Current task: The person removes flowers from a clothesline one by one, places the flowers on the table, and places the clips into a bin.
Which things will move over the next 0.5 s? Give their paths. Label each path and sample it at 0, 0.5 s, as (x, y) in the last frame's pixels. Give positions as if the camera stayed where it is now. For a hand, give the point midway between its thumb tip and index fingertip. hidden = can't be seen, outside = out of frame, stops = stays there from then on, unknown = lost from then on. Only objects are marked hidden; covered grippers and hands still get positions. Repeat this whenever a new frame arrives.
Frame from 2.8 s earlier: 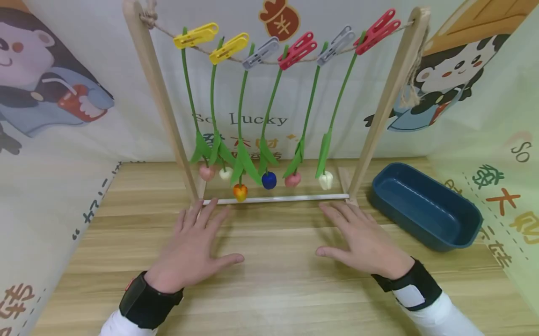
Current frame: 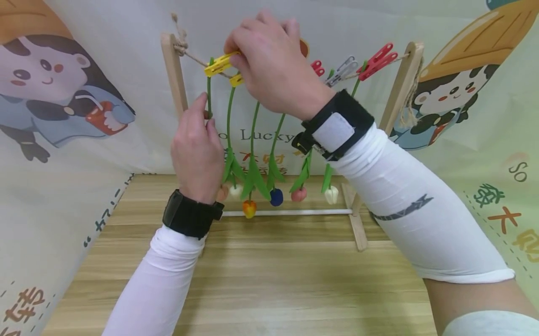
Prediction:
pale pink tulip: (210, 110) (203, 121)
yellow clothespin: (219, 64) (232, 58)
left hand: (209, 110) (202, 121)
right hand: (226, 63) (239, 56)

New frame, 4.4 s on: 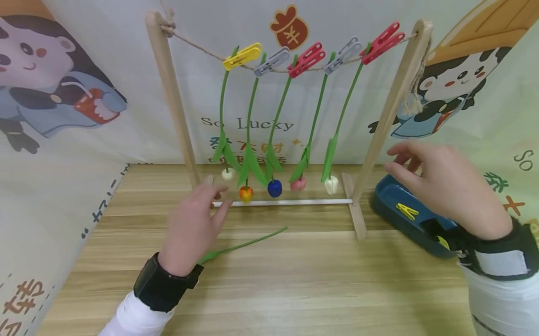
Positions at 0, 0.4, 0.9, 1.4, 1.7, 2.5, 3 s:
cream white tulip: (222, 131) (222, 131) (222, 131) (222, 117) (222, 115) (214, 116) (204, 119)
yellow clothespin: (243, 56) (243, 56) (243, 56) (242, 57) (240, 57) (248, 52) (258, 50)
left hand: (226, 194) (213, 153) (215, 116) (220, 111) (221, 111) (214, 117) (204, 123)
right hand: (371, 163) (331, 122) (269, 60) (243, 61) (245, 60) (252, 50) (262, 50)

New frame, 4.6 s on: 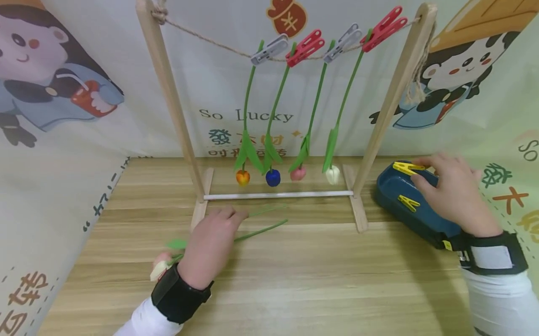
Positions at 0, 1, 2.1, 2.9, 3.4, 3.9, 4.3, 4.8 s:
cream white tulip: (179, 248) (188, 256) (252, 234) stops
orange tulip: (245, 129) (245, 129) (245, 129) (245, 129) (245, 129) (240, 114) (239, 113) (232, 116)
yellow clothespin: (408, 168) (419, 214) (415, 216) stops
left hand: (233, 217) (238, 231) (233, 201) (231, 135) (238, 110) (242, 110) (242, 111) (236, 119)
right hand: (396, 169) (409, 212) (399, 173) (321, 87) (274, 50) (272, 52) (273, 49) (283, 38)

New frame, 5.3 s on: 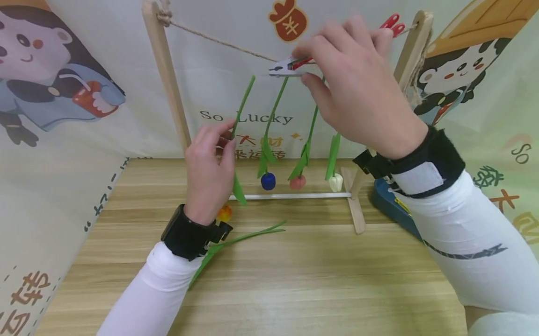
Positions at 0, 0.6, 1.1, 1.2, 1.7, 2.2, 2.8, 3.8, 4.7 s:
orange tulip: (233, 132) (247, 154) (257, 193) (255, 206) (256, 229) (257, 230) (256, 230) (229, 250) (229, 250)
gray clothespin: (286, 68) (327, 115) (362, 152) (371, 159) (409, 183) (423, 213) (420, 217) stops
left hand: (231, 135) (238, 162) (247, 197) (250, 205) (249, 226) (243, 232) (242, 231) (242, 178) (264, 117)
right hand: (292, 72) (327, 121) (356, 157) (365, 164) (398, 185) (411, 210) (410, 214) (388, 148) (317, 48)

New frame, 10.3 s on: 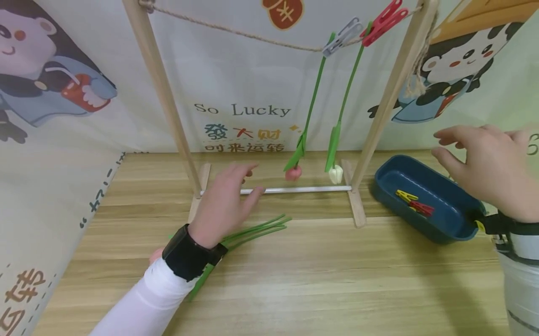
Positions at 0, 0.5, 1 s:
left hand: (256, 176) (272, 140) (294, 109)
right hand: (418, 146) (404, 92) (351, 29)

